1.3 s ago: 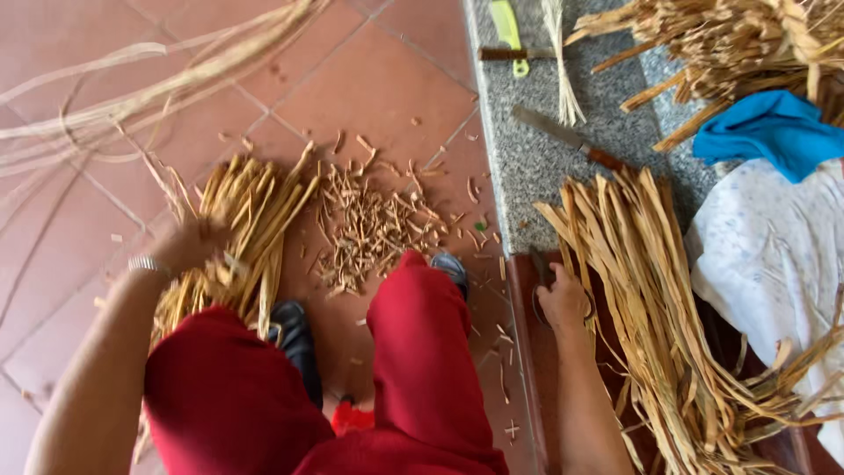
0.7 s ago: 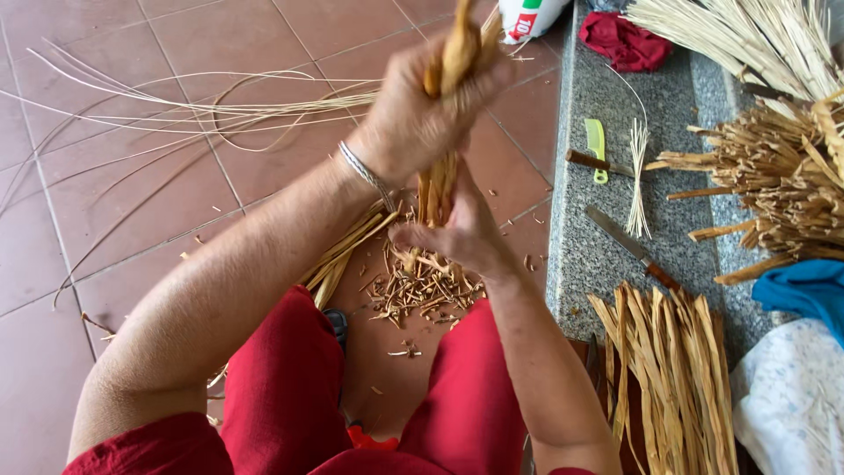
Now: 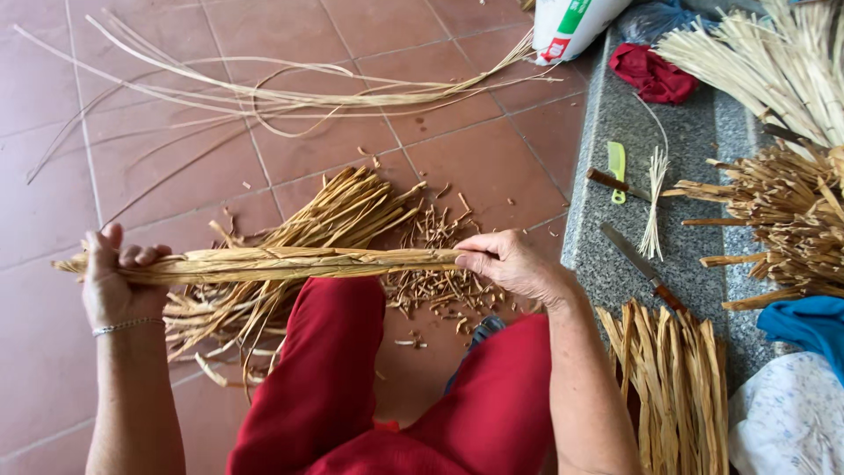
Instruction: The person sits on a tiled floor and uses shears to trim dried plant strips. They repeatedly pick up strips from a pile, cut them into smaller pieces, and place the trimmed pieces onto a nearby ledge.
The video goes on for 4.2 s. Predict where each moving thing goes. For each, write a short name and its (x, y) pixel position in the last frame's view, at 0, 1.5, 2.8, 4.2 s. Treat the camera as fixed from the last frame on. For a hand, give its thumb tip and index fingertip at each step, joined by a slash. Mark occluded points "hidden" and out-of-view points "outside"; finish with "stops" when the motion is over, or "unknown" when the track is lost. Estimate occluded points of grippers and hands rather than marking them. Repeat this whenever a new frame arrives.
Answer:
dark metal shears: (593, 371) (593, 371) (519, 345) (399, 331)
bundle of long tan plant strips: (283, 264) (347, 262) (327, 279) (324, 287)
left hand: (91, 229)/(119, 229) (366, 253)/(367, 270) (365, 275)/(377, 262) (367, 283)/(363, 289)
right hand: (457, 261)/(450, 254) (563, 406)/(583, 400) (533, 355)/(499, 330) (386, 335)/(392, 316)

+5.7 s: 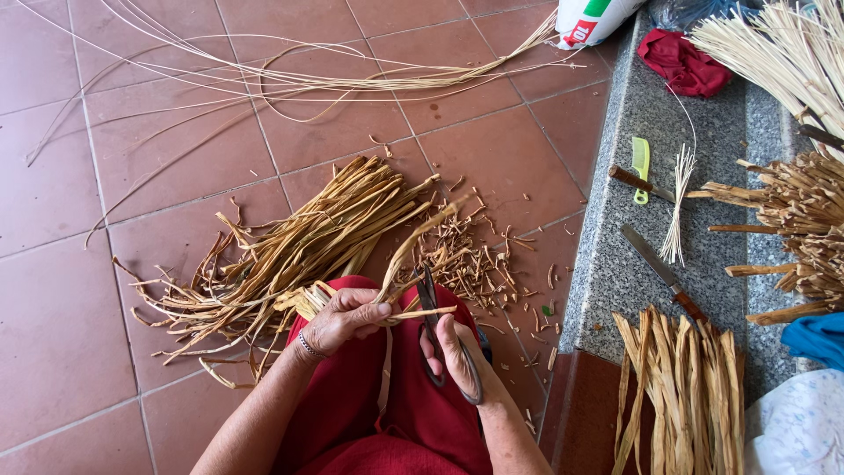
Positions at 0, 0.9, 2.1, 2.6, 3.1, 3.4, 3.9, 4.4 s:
dark metal shears: (434, 321) (485, 252) (491, 326) (505, 319) (561, 368) (581, 408) (592, 423) (592, 423)
bundle of long tan plant strips: (356, 303) (356, 312) (349, 275) (348, 285) (331, 231) (383, 214) (490, 234) (688, 334)
left hand: (386, 304)/(394, 320) (378, 329)/(381, 341) (354, 275)/(366, 276) (356, 284)/(366, 287) (334, 246)/(334, 273) (375, 230)/(382, 223) (515, 276)/(529, 266) (520, 281)/(537, 252)
right hand: (451, 317)/(428, 349) (512, 238)/(456, 244) (520, 321)/(460, 307) (526, 311)/(471, 313) (542, 374)/(565, 368) (561, 414)/(592, 406) (498, 330)/(531, 303) (748, 366)/(737, 362)

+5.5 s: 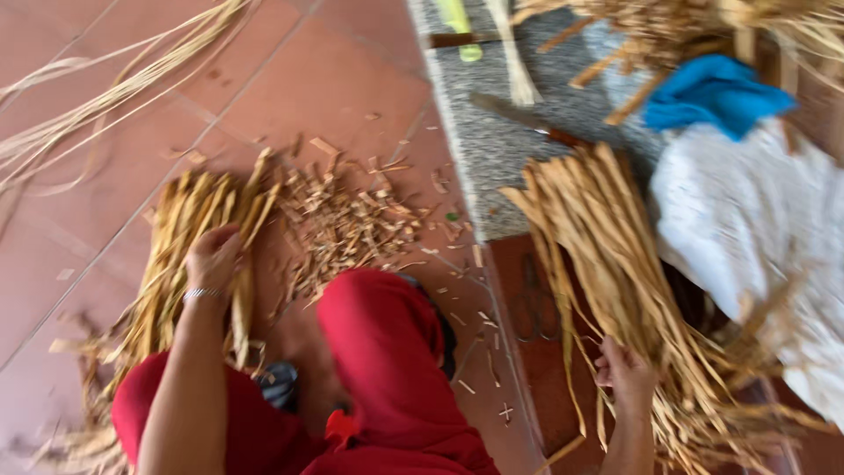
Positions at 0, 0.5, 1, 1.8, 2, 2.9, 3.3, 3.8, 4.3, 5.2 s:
bundle of flat golden-brown plant strips: hidden hidden hidden (237, 268) (241, 255) (354, 276) (362, 238) (374, 184) (269, 231) (313, 265)
left hand: (240, 231)/(240, 222) (232, 306)/(206, 293) (248, 313)/(234, 307) (232, 279)/(215, 277) (263, 245)/(254, 259) (268, 275)/(238, 249) (285, 258)/(276, 240) (297, 246)/(308, 238) (234, 229)/(250, 205) (314, 263)/(324, 261)
right hand: (605, 341)/(604, 350) (551, 316)/(569, 297) (555, 312)/(576, 293) (541, 289)/(556, 281) (512, 252)/(518, 242) (394, 212)/(386, 214) (116, 327)/(84, 287) (343, 163)/(341, 164) (324, 282)/(317, 262) (328, 218)/(324, 207)

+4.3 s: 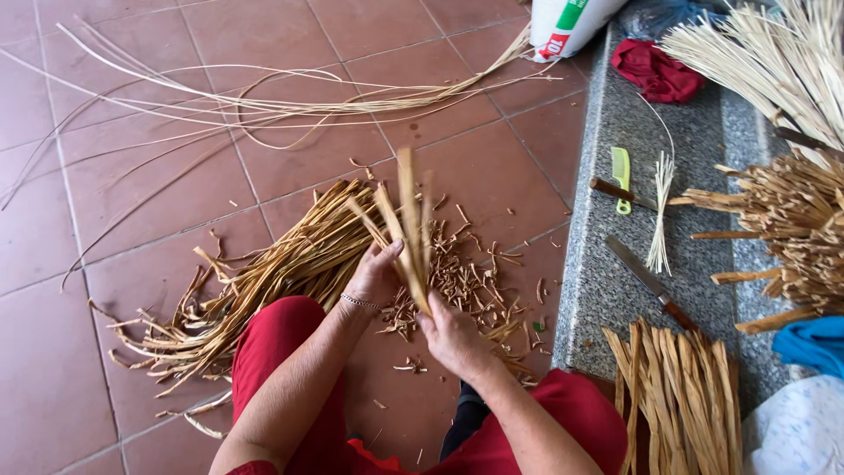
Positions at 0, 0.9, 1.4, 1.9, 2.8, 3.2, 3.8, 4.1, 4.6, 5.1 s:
bundle of flat golden-brown plant strips: (410, 257) (429, 302) (425, 301) (432, 308) (430, 314) (437, 329) (398, 291) (393, 296) (348, 276) (353, 293)
left hand: (395, 243)/(408, 231) (430, 301)/(435, 303) (431, 292)/(439, 291) (434, 307)/(439, 313) (438, 308)/(441, 267) (445, 328)/(443, 338) (387, 246)/(397, 249) (395, 264)/(403, 261) (360, 245)/(358, 248) (371, 271)/(375, 269)
right hand: (424, 320)/(425, 300) (465, 274)/(465, 264) (439, 288)/(442, 286) (447, 283)/(447, 279) (437, 293)/(440, 277) (454, 285)/(442, 258) (399, 321)/(393, 311) (382, 325)/(371, 326) (576, 375)/(572, 368) (573, 462)/(591, 453)

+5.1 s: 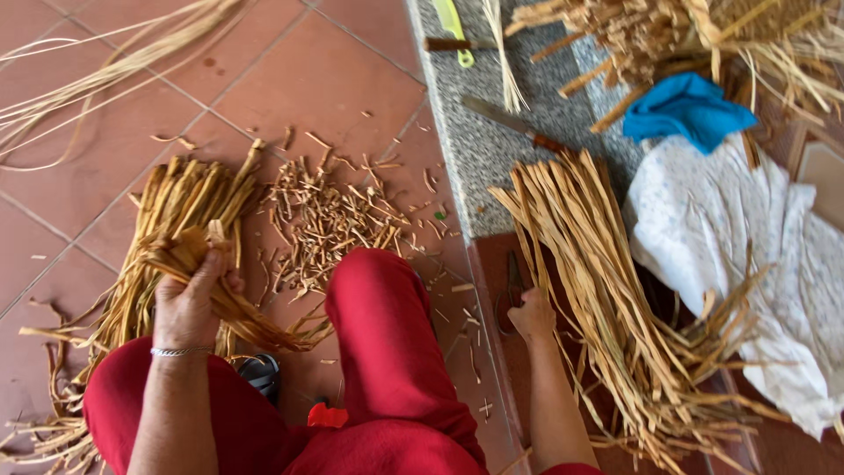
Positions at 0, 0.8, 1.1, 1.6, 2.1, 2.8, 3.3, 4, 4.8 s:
dark metal shears: (513, 293) (316, 272) (312, 294) (315, 285) (311, 294) (324, 298) (332, 272) (352, 255) (327, 282)
bundle of flat golden-brown plant strips: (211, 288) (246, 294) (255, 293) (262, 292) (267, 289) (273, 291) (283, 288) (293, 297) (286, 294)
left hand: (218, 255)/(221, 250) (251, 251)/(257, 257) (266, 259)/(273, 259) (274, 259)/(283, 261) (263, 255)/(272, 259) (287, 261)/(296, 261) (298, 263)/(307, 256) (310, 270)/(314, 266) (289, 260)/(299, 266)
right hand: (516, 311)/(527, 295) (337, 255)/(301, 244) (295, 290)/(291, 271) (300, 281)/(303, 271) (298, 297)/(298, 271) (300, 283)/(312, 269) (313, 266)/(318, 269) (328, 253)/(333, 259) (310, 268)/(316, 273)

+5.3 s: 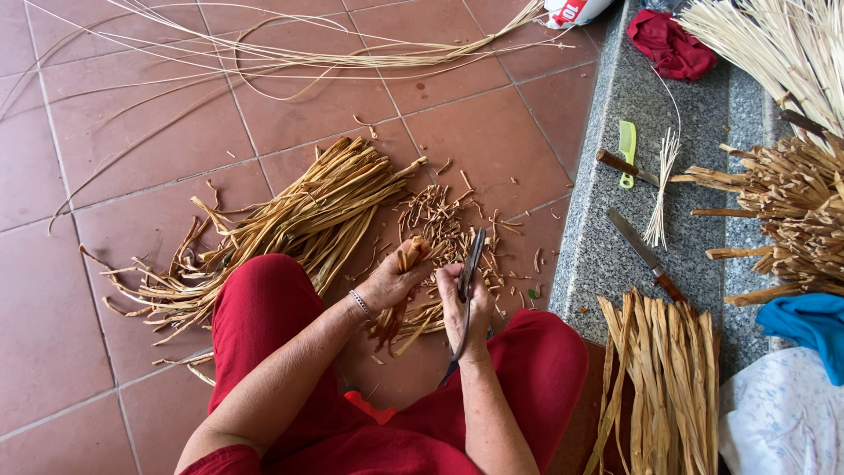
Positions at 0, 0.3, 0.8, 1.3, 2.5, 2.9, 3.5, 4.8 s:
dark metal shears: (466, 288) (450, 295) (477, 283) (448, 299) (460, 288) (472, 285) (444, 302) (438, 286)
bundle of flat golden-brown plant strips: (402, 281) (420, 281) (419, 290) (407, 274) (428, 284) (420, 288) (406, 274) (405, 276)
left hand: (431, 267)/(431, 259) (438, 290)/(430, 251) (438, 285)/(445, 271) (423, 261)/(429, 252) (439, 285)/(433, 265) (437, 273)/(439, 273) (422, 253)/(425, 250) (414, 246)/(422, 247)
right hand: (447, 271)/(447, 274) (418, 283)/(433, 276) (458, 272)/(454, 276) (443, 274)/(432, 291) (435, 275)/(444, 269) (455, 274)/(453, 270) (436, 277)/(428, 289) (411, 289)/(428, 266)

